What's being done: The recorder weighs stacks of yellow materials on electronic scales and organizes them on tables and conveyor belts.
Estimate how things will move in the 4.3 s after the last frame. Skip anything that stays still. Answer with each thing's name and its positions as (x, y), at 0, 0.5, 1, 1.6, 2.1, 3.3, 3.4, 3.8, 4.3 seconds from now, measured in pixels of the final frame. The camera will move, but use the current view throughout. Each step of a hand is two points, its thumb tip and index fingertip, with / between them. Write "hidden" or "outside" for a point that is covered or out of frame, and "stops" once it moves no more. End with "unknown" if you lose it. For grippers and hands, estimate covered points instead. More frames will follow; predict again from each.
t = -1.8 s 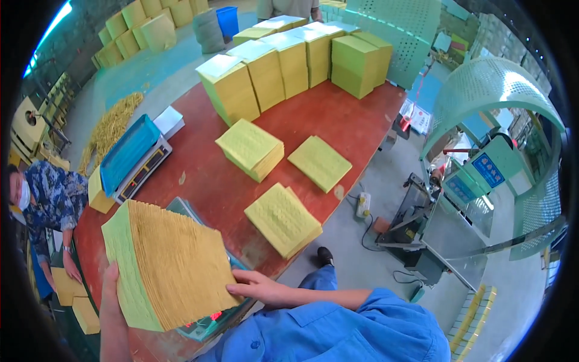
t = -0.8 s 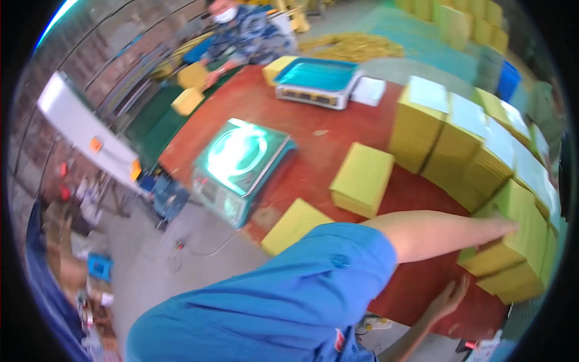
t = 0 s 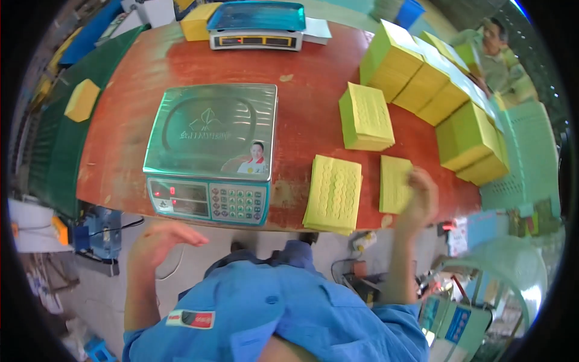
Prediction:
thick block of yellow paper: (82, 100) (82, 100) (82, 100) (101, 109) (127, 189) (188, 113) (190, 111) (193, 116) (193, 116)
left hand: (170, 234)/(195, 241) (73, 189)/(87, 186) (70, 104)/(68, 109) (94, 103)/(100, 105) (112, 183)/(111, 153) (158, 167)/(191, 180) (166, 191)/(195, 213) (273, 154)/(294, 161) (355, 105)/(355, 113)
right hand: (412, 187)/(412, 177) (168, 260)/(162, 251) (141, 204)/(136, 199) (139, 208)/(135, 199) (140, 223)/(141, 215) (179, 141)/(178, 113) (177, 146)/(176, 116) (363, 110)/(374, 99) (377, 127)/(377, 124)

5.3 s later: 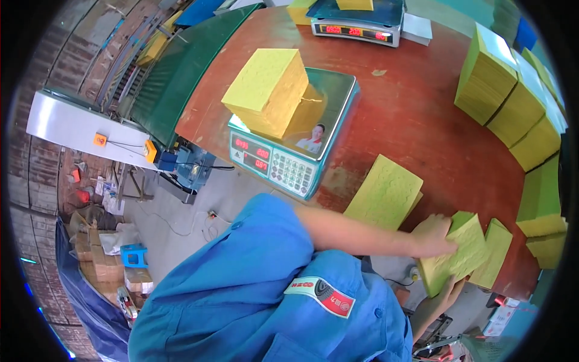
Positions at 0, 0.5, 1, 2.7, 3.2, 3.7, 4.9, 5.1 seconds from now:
medium stack of yellow paper: (452, 253) (445, 269) (482, 242) (201, 117) (247, 59) (250, 64) (249, 71) (249, 71)
left hand: (453, 245)/(446, 226) (438, 265)/(437, 247) (434, 294)/(451, 232) (154, 91)/(204, 88) (239, 15)/(274, 23) (255, 25)/(276, 35) (234, 66)/(260, 63) (197, 96)/(214, 96)
right hand: (458, 277)/(463, 268) (443, 293)/(438, 280) (470, 288)/(471, 255) (223, 139)/(302, 110) (280, 38)/(304, 43) (280, 45)/(304, 52) (325, 73)/(333, 78) (384, 147)/(405, 138)

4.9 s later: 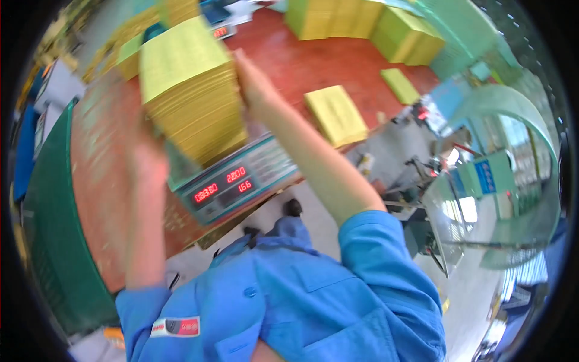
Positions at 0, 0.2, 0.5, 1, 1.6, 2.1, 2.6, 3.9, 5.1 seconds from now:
thin bundle of yellow paper: (400, 86) (400, 86) (400, 86) (393, 94) (424, 101) (411, 86) (410, 87) (158, 44) (167, 56)
left hand: (130, 121)/(148, 107) (99, 218)/(111, 206) (155, 268)/(153, 249) (378, 157)/(374, 158) (392, 114)/(387, 106) (379, 102)/(375, 94) (388, 104)/(383, 101) (132, 65)/(139, 85) (136, 73)/(144, 95)
right hand: (238, 55)/(227, 69) (315, 73)/(314, 62) (403, 86)/(407, 84) (396, 96)/(399, 89) (404, 114)/(400, 107) (394, 103)/(391, 90) (395, 106)/(394, 100) (197, 23)/(194, 30) (209, 34)/(202, 38)

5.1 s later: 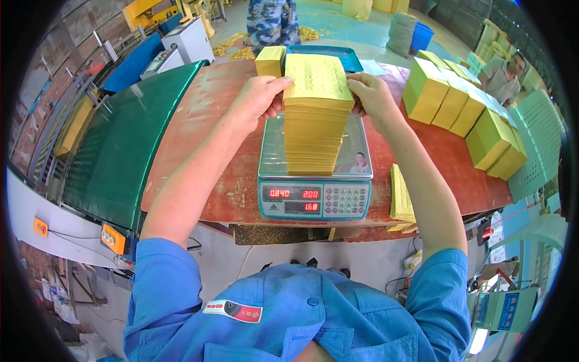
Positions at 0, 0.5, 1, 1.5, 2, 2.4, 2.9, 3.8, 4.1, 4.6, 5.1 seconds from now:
thin bundle of yellow paper: (318, 81) (320, 80) (317, 80) (324, 80) (324, 82) (322, 82) (320, 82) (342, 82) (439, 129) (442, 197) (443, 193)
small stack of embossed yellow paper: (401, 195) (401, 195) (401, 195) (401, 195) (401, 195) (401, 195) (401, 195) (401, 195) (401, 195) (407, 196) (412, 213)
left hand: (290, 79)/(287, 96) (285, 79)/(284, 92) (272, 77)/(274, 85) (270, 83)/(275, 90) (249, 144)/(259, 145) (233, 143)/(242, 144) (289, 93)/(299, 88) (331, 42)/(335, 46) (429, 105)/(426, 103) (396, 194)/(394, 185) (399, 213)/(399, 193)
right hand: (348, 82)/(342, 82) (349, 89)/(347, 79) (363, 111)/(354, 103) (368, 95)/(361, 79) (354, 91)/(351, 78) unknown

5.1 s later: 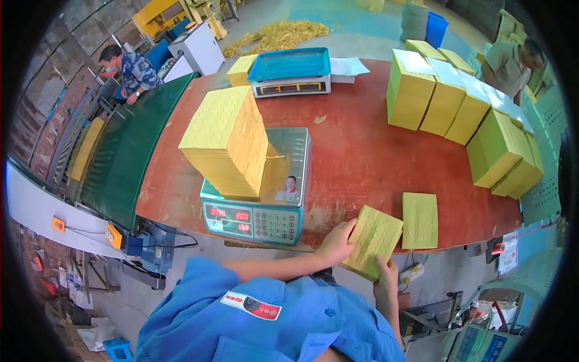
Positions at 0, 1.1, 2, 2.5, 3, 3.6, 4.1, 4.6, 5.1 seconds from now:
small stack of embossed yellow paper: (372, 243) (359, 211) (356, 220) (345, 209) (213, 99) (224, 103) (222, 105) (337, 214) (340, 219)
left hand: (353, 242)/(357, 219) (335, 217)/(342, 201) (341, 220)/(343, 211) (318, 228)/(323, 219) (176, 112)/(193, 117) (201, 105)/(204, 114) (189, 109)/(195, 116) (296, 225)/(294, 197) (351, 257)/(367, 237)
right hand: (378, 259)/(376, 253) (368, 226)/(374, 208) (366, 226)/(371, 215) (389, 222)/(376, 211) (259, 90)/(265, 90) (245, 100)/(251, 106) (243, 100)/(249, 104) (362, 223)/(361, 217) (430, 228)/(437, 217)

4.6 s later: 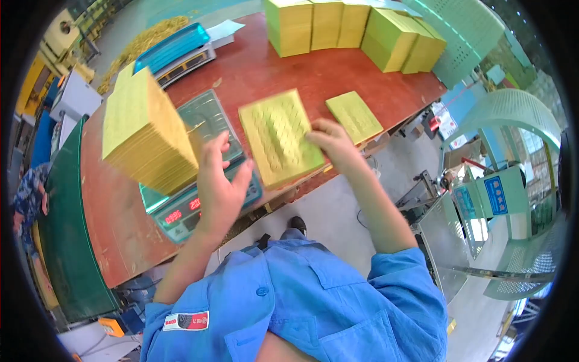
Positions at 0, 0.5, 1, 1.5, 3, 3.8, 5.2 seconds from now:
thick block of yellow paper: (168, 163) (168, 163) (168, 163) (168, 163) (175, 174) (325, 62) (244, 99)
medium stack of yellow paper: (138, 127) (138, 127) (138, 127) (138, 127) (133, 153) (302, 37) (235, 49)
thin bundle of yellow paper: (355, 117) (356, 120) (319, 123) (312, 123) (323, 129) (323, 129) hidden
left hand: (252, 162)/(235, 138) (315, 179)/(318, 151) (312, 166)/(313, 147) (266, 219)/(263, 208) (118, 149)/(136, 147) (239, 65)/(251, 71) (413, 93)/(402, 73)
right hand: (307, 134)/(302, 132) (366, 118)/(366, 107) (331, 130)/(334, 116) (318, 126)/(316, 109) (208, 191)/(197, 191) (313, 82)/(297, 82) (323, 87)/(317, 85)

